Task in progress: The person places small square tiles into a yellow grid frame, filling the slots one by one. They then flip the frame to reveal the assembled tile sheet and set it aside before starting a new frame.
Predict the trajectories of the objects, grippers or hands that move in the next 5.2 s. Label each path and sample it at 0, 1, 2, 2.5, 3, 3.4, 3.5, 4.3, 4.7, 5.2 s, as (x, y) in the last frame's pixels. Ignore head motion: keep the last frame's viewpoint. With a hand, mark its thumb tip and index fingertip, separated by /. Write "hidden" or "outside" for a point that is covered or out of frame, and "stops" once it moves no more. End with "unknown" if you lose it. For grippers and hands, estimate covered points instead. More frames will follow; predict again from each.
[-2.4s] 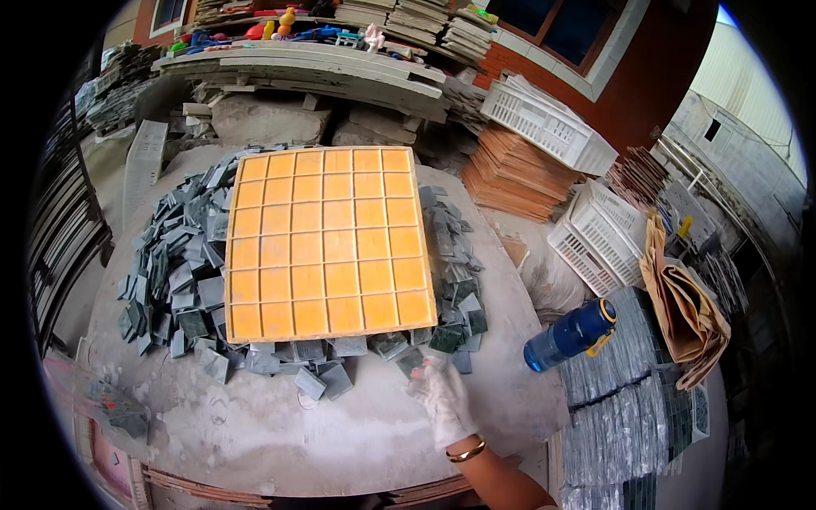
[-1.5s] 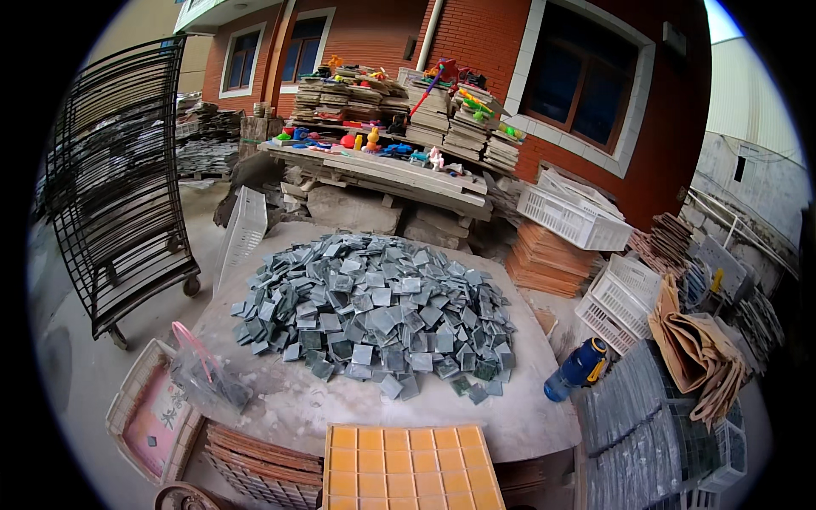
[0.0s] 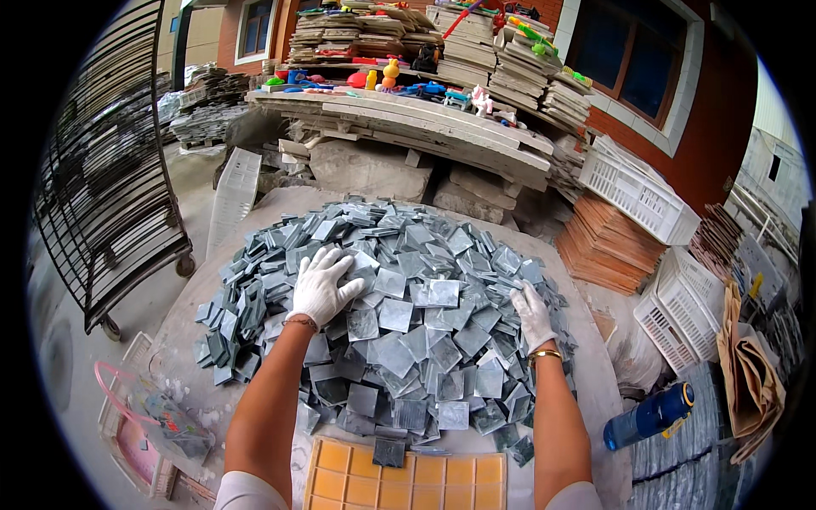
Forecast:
yellow grid frame: (405, 497) (405, 497) (405, 497) (398, 500) outside outside outside outside outside outside
left hand: (362, 285)/(348, 262) (359, 361)/(339, 327) (417, 482)/(406, 443) outside outside outside/(407, 473) (411, 492)/(408, 450) outside outside outside
right hand: (510, 294)/(516, 282) (479, 334)/(495, 313) (407, 489)/(421, 455) outside outside outside/(414, 484) (413, 488)/(417, 458) outside outside outside

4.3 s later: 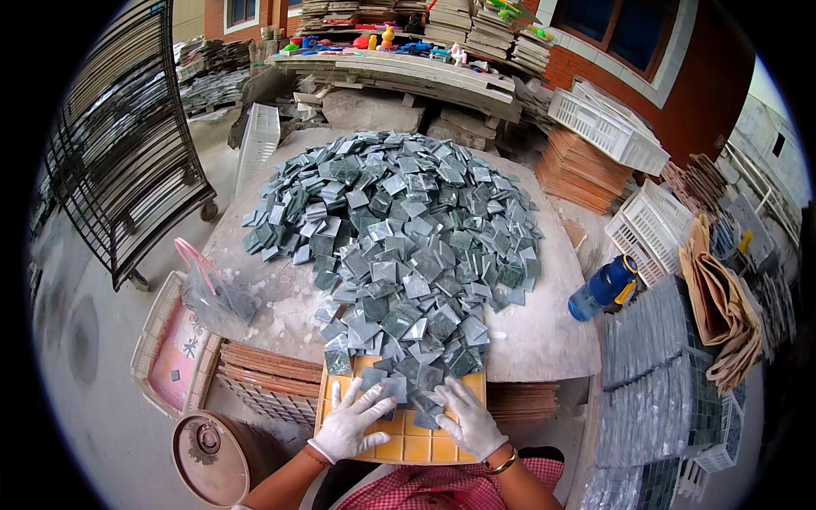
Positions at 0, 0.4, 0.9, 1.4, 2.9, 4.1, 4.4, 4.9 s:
dark green square tile: hidden hidden hidden (368, 401) (395, 411) (345, 445) (337, 453) (332, 456)
dark green square tile: hidden hidden hidden hidden hidden (408, 452) (379, 458) (474, 461)
left hand: (388, 436)/(384, 397) (329, 430)/(315, 405) (393, 411)/(392, 387) (367, 420)/(380, 394) (386, 434)/(385, 403) (342, 463)/(338, 430) (331, 468)/(330, 437) (332, 471)/(332, 442)
right hand: (439, 417)/(444, 387) (467, 435)/(491, 414) (440, 433)/(446, 418) (462, 444)/(460, 436) (429, 445)/(441, 418) (409, 467)/(412, 438) (385, 473)/(384, 444) (474, 475)/(479, 447)

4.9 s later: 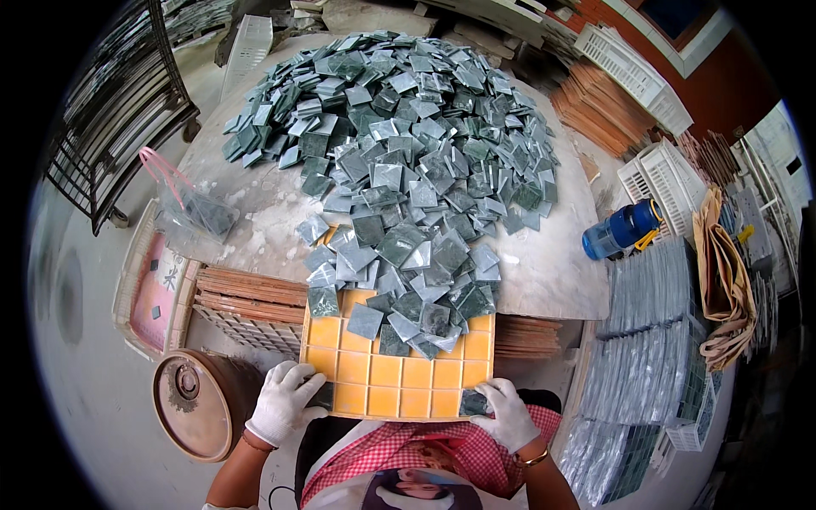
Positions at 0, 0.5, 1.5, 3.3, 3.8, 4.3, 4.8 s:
dark green square tile: (474, 403) (475, 403) (448, 402) hidden (452, 408) stops
dark green square tile: hidden hidden hidden (419, 402) (424, 381) (424, 379) (482, 382)
dark green square tile: hidden hidden (420, 315) (355, 398) (354, 396) stops
left hand: (320, 413)/(320, 379) (310, 410)/(317, 380) (412, 334)/(433, 298) (353, 415)/(354, 383) (356, 406)/(352, 378) (378, 415)/(383, 395) (440, 419)/(445, 392)
right hand: (473, 419)/(480, 387) (465, 418)/(470, 390) (445, 418)/(446, 384) (424, 414)/(433, 388) (436, 378)/(430, 367) (440, 370)/(431, 363) (498, 376)/(494, 366)

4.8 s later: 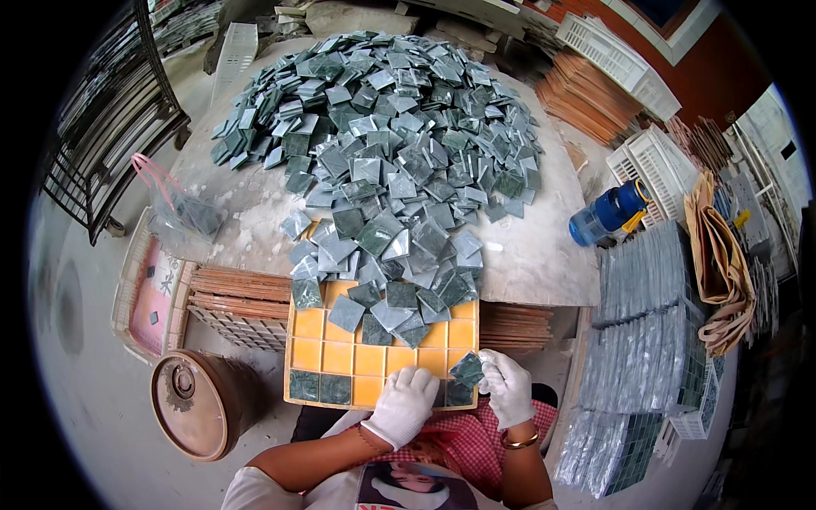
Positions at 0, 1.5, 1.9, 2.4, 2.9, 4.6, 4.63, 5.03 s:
dark green square tile: (468, 371) hidden hidden (458, 393) stops
dark green square tile: hidden hidden (409, 372) (397, 394) stops
dark green square tile: hidden hidden hidden hidden (352, 303) (368, 362) stops
dark green square tile: hidden hidden hidden hidden (403, 317) (400, 363) stops
dark green square tile: hidden hidden hidden hidden hidden (345, 314) (345, 317) (339, 354)
left hand: (428, 410)/(432, 382) (376, 411)/(383, 380) (377, 412)/(383, 387) (346, 388)/(345, 371) (371, 344)/(389, 309) (341, 332)/(341, 299) (341, 334)/(339, 302) (333, 370)/(334, 336)
right hand: (485, 364)/(480, 354) (412, 365)/(436, 327) (411, 387)/(417, 348) (400, 410)/(401, 380) (413, 331)/(413, 306) (401, 308)/(404, 290) (401, 307)/(403, 290) (406, 282)/(411, 275)

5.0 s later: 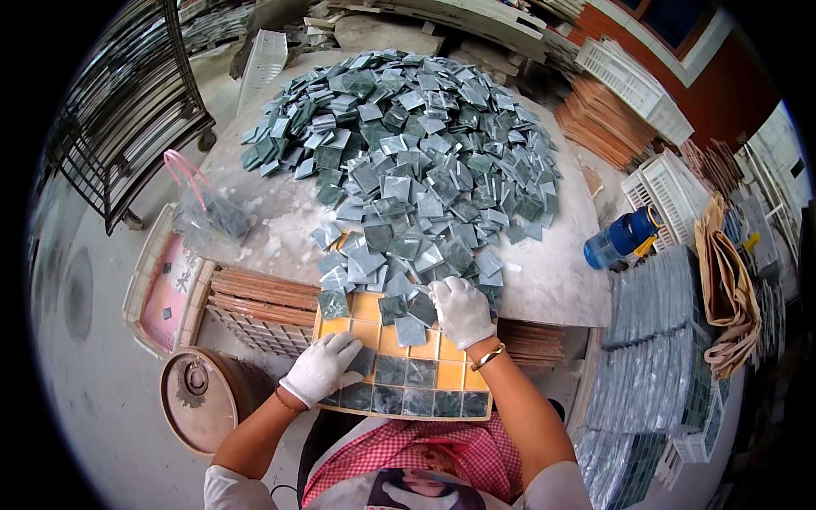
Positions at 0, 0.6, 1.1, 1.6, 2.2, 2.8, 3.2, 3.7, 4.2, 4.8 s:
dark green square tile: (440, 291) (456, 370) (451, 380) stops
dark green square tile: (411, 331) (411, 331) (411, 331) (411, 331) (413, 333) (457, 353) (481, 373) (480, 378) hidden hidden
dark green square tile: (333, 303) (333, 303) (333, 303) (333, 303) (333, 303) (336, 305) (326, 342) (331, 364) hidden hidden
dark green square tile: (391, 309) (391, 309) (391, 309) (391, 309) (391, 309) (391, 309) (391, 309) (391, 309) (391, 309) (394, 342)
dark green square tile: hidden (426, 311) (426, 311) (426, 311) (426, 311) (426, 311) (426, 311) (426, 311) (424, 311) (428, 341)
left hand: (354, 377)/(358, 344) (355, 385)/(357, 352) (354, 385)/(352, 351) (356, 369)/(357, 360) (363, 379)/(364, 352) (342, 323)/(339, 289) (328, 358)/(331, 325) (326, 380)/(332, 350) (378, 353)/(375, 316) (391, 354)/(397, 327)
right hand: (431, 297)/(436, 291) (460, 359)/(465, 356) (449, 400)/(452, 377) (452, 382)/(457, 362) (401, 352)/(432, 322) (474, 347)/(465, 340) (490, 370)/(486, 358) (476, 382)/(485, 359) (421, 329)/(435, 295) (432, 356)/(428, 323)

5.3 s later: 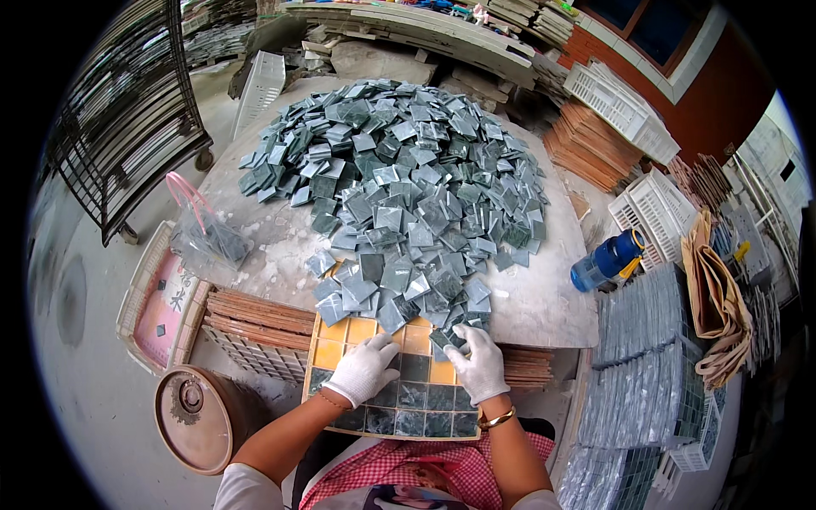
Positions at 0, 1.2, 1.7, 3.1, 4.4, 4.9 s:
dark green square tile: (445, 342) (443, 370) (441, 371) (441, 371) hidden hidden
gray-green square tile: hidden (443, 344) (442, 343) (469, 334) (427, 355) (384, 340)
dark green square tile: hidden hidden hidden (362, 328) (331, 354) (334, 358)
left hand: (398, 374)/(398, 349) (345, 380)/(348, 348) (351, 374)/(355, 348) (385, 351)/(371, 317) (333, 371)/(330, 339) (333, 374)/(336, 343)
right hand: (445, 351)/(457, 329) (443, 384)/(447, 371) (443, 362)/(446, 333) (471, 357)/(476, 328) (438, 348)/(432, 338) (396, 353)/(400, 343)

